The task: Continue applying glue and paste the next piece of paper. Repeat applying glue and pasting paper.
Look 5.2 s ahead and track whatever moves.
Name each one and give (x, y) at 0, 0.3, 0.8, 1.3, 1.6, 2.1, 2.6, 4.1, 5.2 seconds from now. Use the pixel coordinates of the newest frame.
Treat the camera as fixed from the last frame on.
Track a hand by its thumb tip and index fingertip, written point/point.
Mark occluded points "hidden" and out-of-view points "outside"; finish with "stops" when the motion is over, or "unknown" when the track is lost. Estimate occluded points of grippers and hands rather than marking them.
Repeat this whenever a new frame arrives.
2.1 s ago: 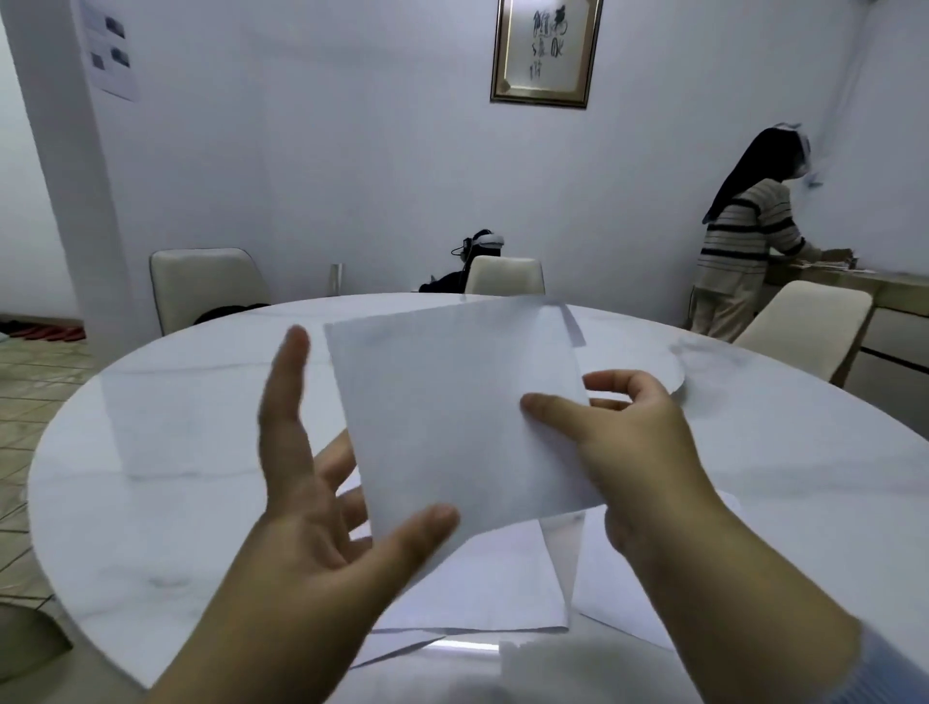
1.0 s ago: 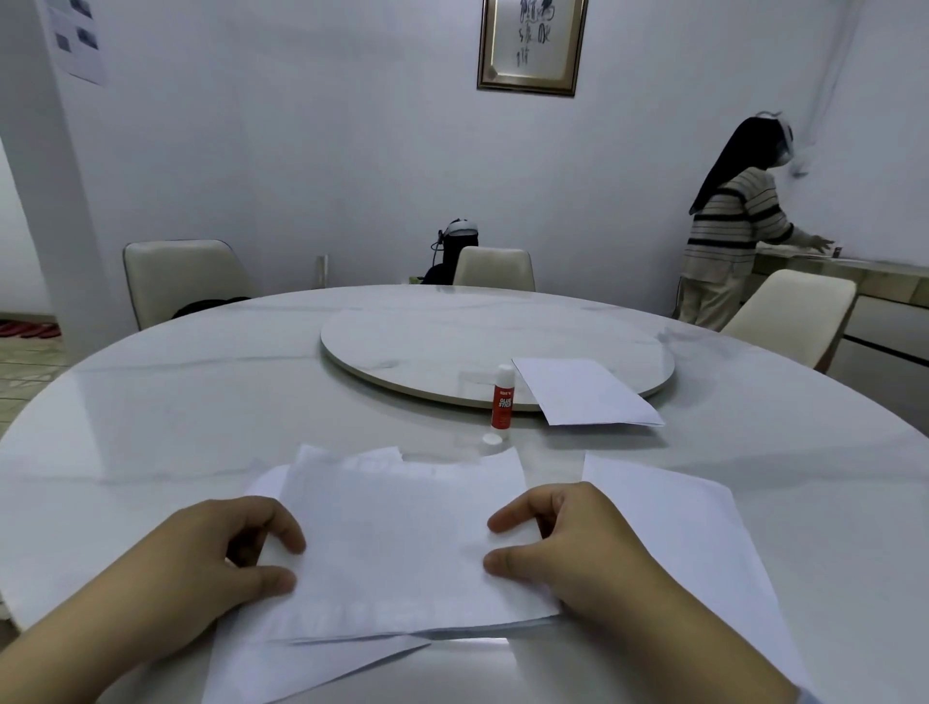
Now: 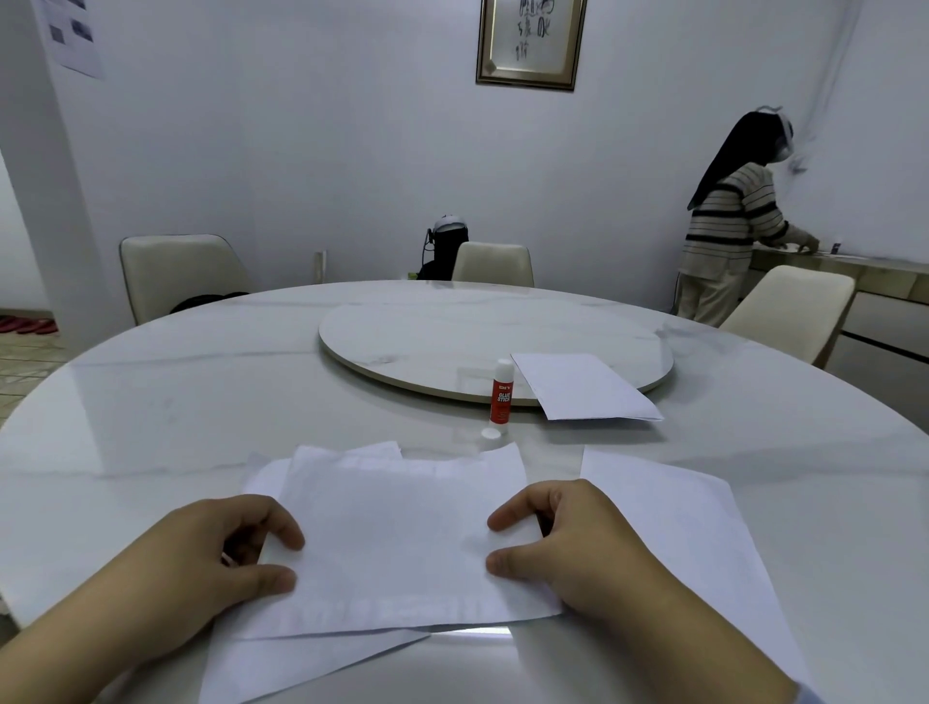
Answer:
white paper sheet: (399, 537) (398, 538) (400, 539) (400, 550) (421, 546) (418, 548) (409, 552) (578, 377) (570, 386)
white paper sheet: (302, 658) (302, 658) (302, 658) (302, 658) (302, 658) (302, 658) (302, 658) (302, 658) (365, 573)
red and white glue stick: (501, 396) (501, 396) (501, 396) (501, 396) (501, 396) (501, 396) (501, 396) (501, 396) (415, 415)
left hand: (297, 581)/(309, 538) (296, 580)/(308, 535) (298, 582)/(311, 537) (297, 578)/(311, 550) (399, 494)/(388, 433) (387, 508)/(368, 452) (363, 509)/(335, 451) (345, 481)/(331, 450) (386, 480)/(382, 438)
right hand: (480, 556)/(485, 523) (482, 556)/(485, 522) (484, 558)/(485, 525) (482, 557)/(493, 503) (457, 482)/(459, 452) (456, 509)/(471, 459) (457, 506)/(485, 458) (598, 392)/(618, 390) (409, 412)/(425, 411)

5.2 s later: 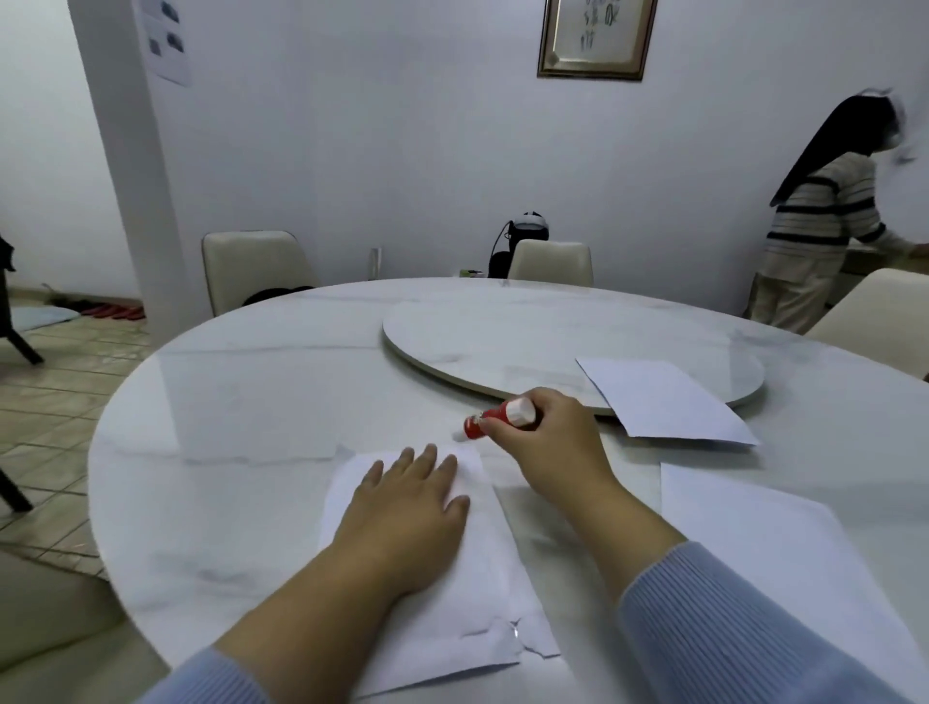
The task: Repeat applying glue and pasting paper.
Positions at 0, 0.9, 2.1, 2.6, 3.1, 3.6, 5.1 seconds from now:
white paper sheet: (443, 584) (457, 571) (457, 572) (460, 592) (492, 573) (488, 586) (461, 563)
red and white glue stick: (495, 420) (557, 548) (550, 460) (626, 413) (582, 418) (532, 453) (563, 446)
left hand: (460, 485)/(454, 440) (454, 482)/(453, 440) (508, 517)/(492, 458) (495, 550)/(548, 498) (517, 572)/(524, 487) (496, 522)/(468, 456) (529, 553)/(517, 476)
right hand: (487, 415)/(502, 415) (548, 532)/(526, 529) (534, 458)/(530, 448) (632, 403)/(617, 392) (570, 414)/(565, 404) (519, 458)/(512, 447) (544, 446)/(535, 434)

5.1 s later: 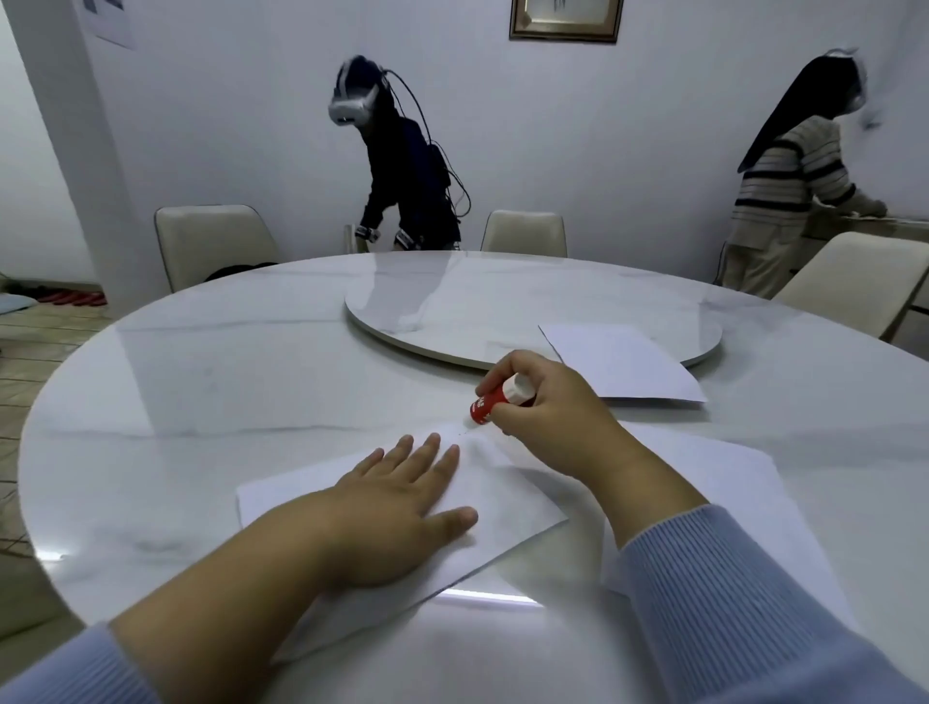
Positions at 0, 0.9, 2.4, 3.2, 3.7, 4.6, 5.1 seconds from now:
white paper sheet: (406, 523) (408, 524) (470, 539) (481, 578) (481, 578) hidden hidden
white paper sheet: (718, 494) (718, 494) (713, 533) (725, 342) (470, 505) (452, 545) (449, 549)
red and white glue stick: (496, 401) (510, 439) (557, 383) stops
left hand: (473, 510)/(466, 438) (476, 508)/(463, 435) (513, 565)/(541, 477) (470, 420)/(508, 369) (359, 488)/(381, 468) (332, 537)/(356, 522) (331, 538)/(363, 503)
right hand: (488, 405)/(479, 394) (511, 438)/(500, 436) (685, 514)/(669, 442) (795, 315)/(749, 281) (569, 515)/(564, 458) (550, 583)/(554, 557) (545, 582)/(552, 557)

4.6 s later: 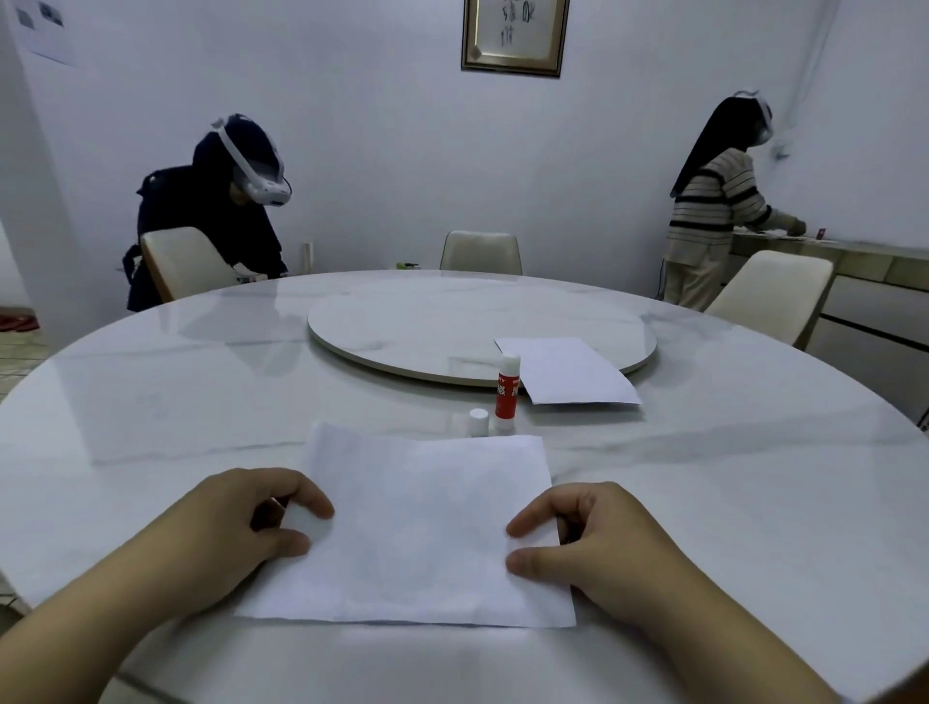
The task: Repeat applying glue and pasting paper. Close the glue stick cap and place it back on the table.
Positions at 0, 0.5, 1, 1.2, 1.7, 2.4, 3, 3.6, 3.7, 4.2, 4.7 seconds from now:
white paper sheet: (568, 370) (568, 370) (568, 370) (568, 370) (568, 370) (560, 366) (579, 230) (447, 485) (448, 497) (442, 522) (442, 520)
white paper sheet: (418, 527) (415, 530) (413, 540) (416, 540) (436, 534) (435, 592) stops
left hand: (308, 540)/(330, 524) (307, 542)/(336, 506) (304, 533)/(336, 518) (366, 488)/(375, 447) (389, 514)/(379, 447) (406, 539)/(389, 442) (331, 360)/(355, 356) (351, 470)/(332, 393) (347, 481)/(336, 414) (337, 507)/(346, 433) (336, 497)/(353, 455)
right hand: (504, 563)/(507, 540) (500, 562)/(505, 540) (504, 561)/(515, 518) (465, 487)/(469, 432) (487, 510)/(503, 453) (579, 392)/(586, 380) (687, 225)/(689, 235) (546, 469)/(554, 443) (547, 475)/(552, 455) (542, 495)/(541, 482) (509, 386)/(534, 371)

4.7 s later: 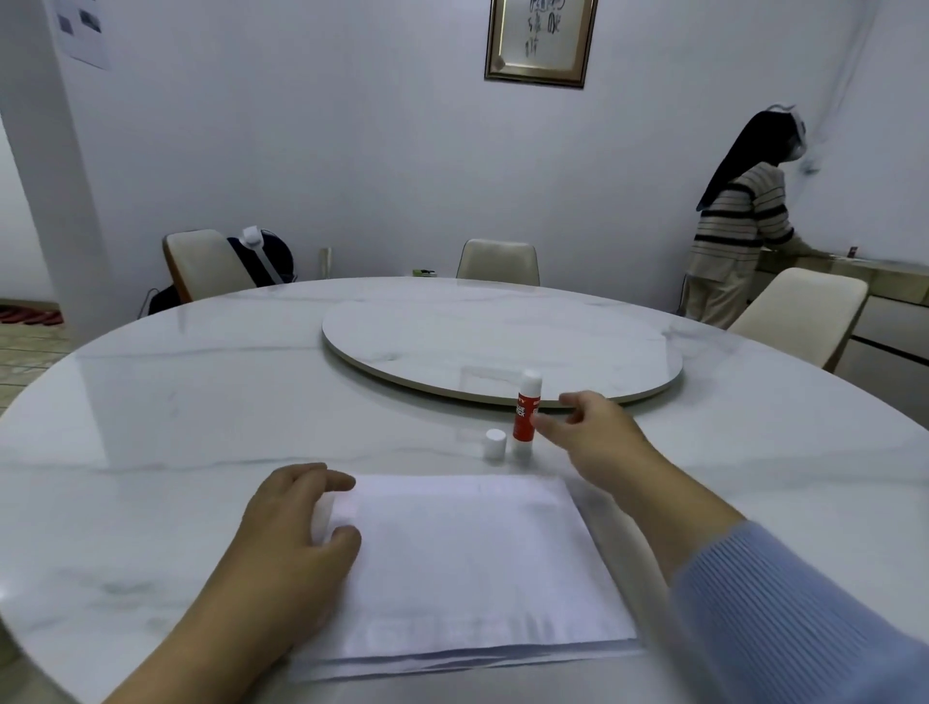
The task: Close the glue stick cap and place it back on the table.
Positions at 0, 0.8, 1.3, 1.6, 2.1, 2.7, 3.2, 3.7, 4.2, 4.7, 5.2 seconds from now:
white paper sheet: (457, 559) (475, 565) stops
red and white glue stick: (525, 417) (460, 417) (457, 407) (452, 404) (454, 412) (411, 416) (455, 432) (471, 443) (480, 441) (477, 441) (466, 428)
white glue stick cap: (495, 444) (495, 444) (495, 444) (495, 444) (495, 444) (495, 444) (503, 375) (479, 396) (486, 390) (487, 390) (470, 379)
left hand: (343, 524)/(363, 478) (458, 395)/(476, 397) (453, 392)/(465, 385) (447, 392)/(460, 382) (456, 405)/(467, 390) (409, 379)/(427, 385) (458, 417)/(479, 417) (467, 421)/(499, 422) (473, 423)/(505, 431) (474, 424)/(513, 426) (463, 416)/(500, 416)
right hand: (530, 408)/(557, 392) (488, 434)/(461, 447) (462, 450)/(469, 446) (471, 443)/(462, 442) (474, 439)/(468, 436) (522, 422)/(507, 386) (504, 368)/(511, 345) (483, 377)/(484, 358) (486, 382)/(475, 370) (493, 371)/(476, 349) (475, 368)/(469, 364)

